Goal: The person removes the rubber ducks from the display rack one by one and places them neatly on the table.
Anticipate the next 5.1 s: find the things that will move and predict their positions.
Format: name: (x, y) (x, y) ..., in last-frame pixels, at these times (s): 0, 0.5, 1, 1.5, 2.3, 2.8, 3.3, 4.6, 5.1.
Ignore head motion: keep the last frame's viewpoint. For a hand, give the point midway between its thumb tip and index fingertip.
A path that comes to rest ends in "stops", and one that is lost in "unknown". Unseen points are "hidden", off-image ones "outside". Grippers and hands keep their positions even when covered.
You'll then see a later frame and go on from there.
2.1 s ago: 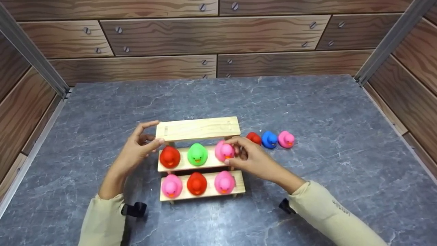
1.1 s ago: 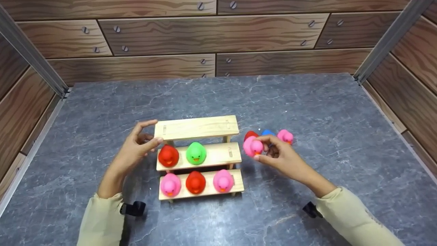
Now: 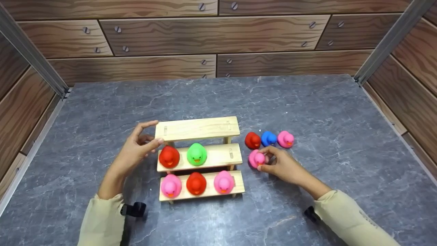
green rubber duck: (197, 154) (197, 154) (197, 154) (197, 154) (197, 154) (197, 154) (197, 154) (196, 154) (211, 153)
right hand: (264, 163) (265, 163) (264, 161) (266, 155) (234, 154) (212, 157) (205, 157) (202, 159) (217, 159)

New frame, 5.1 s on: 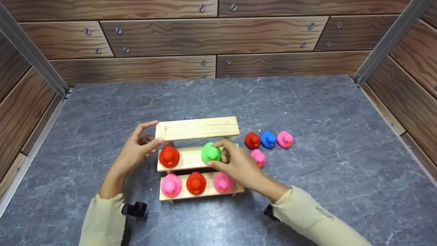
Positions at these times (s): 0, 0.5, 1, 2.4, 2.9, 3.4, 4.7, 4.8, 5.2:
green rubber duck: (211, 153) (231, 150) (252, 146) (283, 149) (279, 155) (275, 157) stops
right hand: (216, 158) (236, 155) (257, 151) (288, 153) (283, 158) (280, 161) (283, 155) (282, 155) (268, 158)

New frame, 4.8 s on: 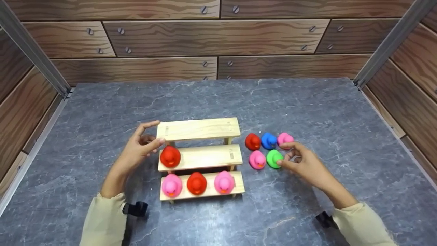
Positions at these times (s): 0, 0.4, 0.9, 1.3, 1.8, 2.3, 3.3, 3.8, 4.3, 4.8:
red rubber duck: (171, 157) (171, 157) (171, 157) (171, 157) (171, 157) (171, 157) (171, 157) (170, 156) (177, 157) (198, 157)
right hand: (283, 156) (269, 159) (244, 162) (224, 160) (200, 157) (186, 157) (178, 158) (176, 161) (183, 162) (204, 163)

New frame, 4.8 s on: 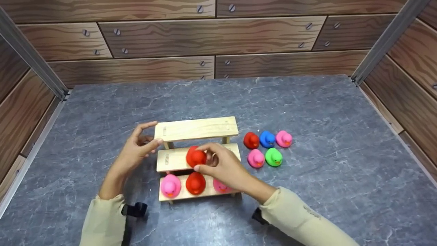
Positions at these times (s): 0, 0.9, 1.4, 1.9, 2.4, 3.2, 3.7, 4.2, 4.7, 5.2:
red rubber duck: (196, 156) (248, 143) (277, 144) (288, 151) (290, 154) (293, 156) (291, 156) stops
right hand: (202, 162) (255, 151) (282, 150) (293, 156) (295, 159) (300, 160) (298, 160) stops

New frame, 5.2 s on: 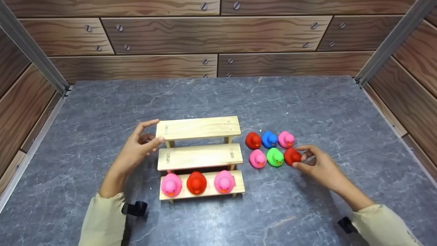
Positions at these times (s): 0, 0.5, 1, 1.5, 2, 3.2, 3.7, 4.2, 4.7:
pink rubber duck: (224, 182) (224, 182) (224, 182) (224, 182) (224, 182) (238, 176) (256, 172) (262, 174) (264, 179)
right hand: (298, 159) (283, 164) (260, 176) (241, 185) (231, 187) (243, 182) (261, 177) (269, 178) (271, 182)

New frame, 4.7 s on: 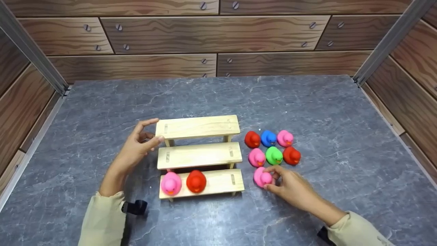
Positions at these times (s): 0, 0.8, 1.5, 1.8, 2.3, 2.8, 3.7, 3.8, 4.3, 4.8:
red rubber duck: (196, 182) (196, 182) (196, 182) (196, 182) (196, 182) (196, 182) (196, 182) (196, 182) (212, 182) (243, 177)
right hand: (270, 180) (269, 180) (270, 175) (255, 183) (227, 184) (210, 184) (201, 187) (202, 188) (218, 188) (249, 183)

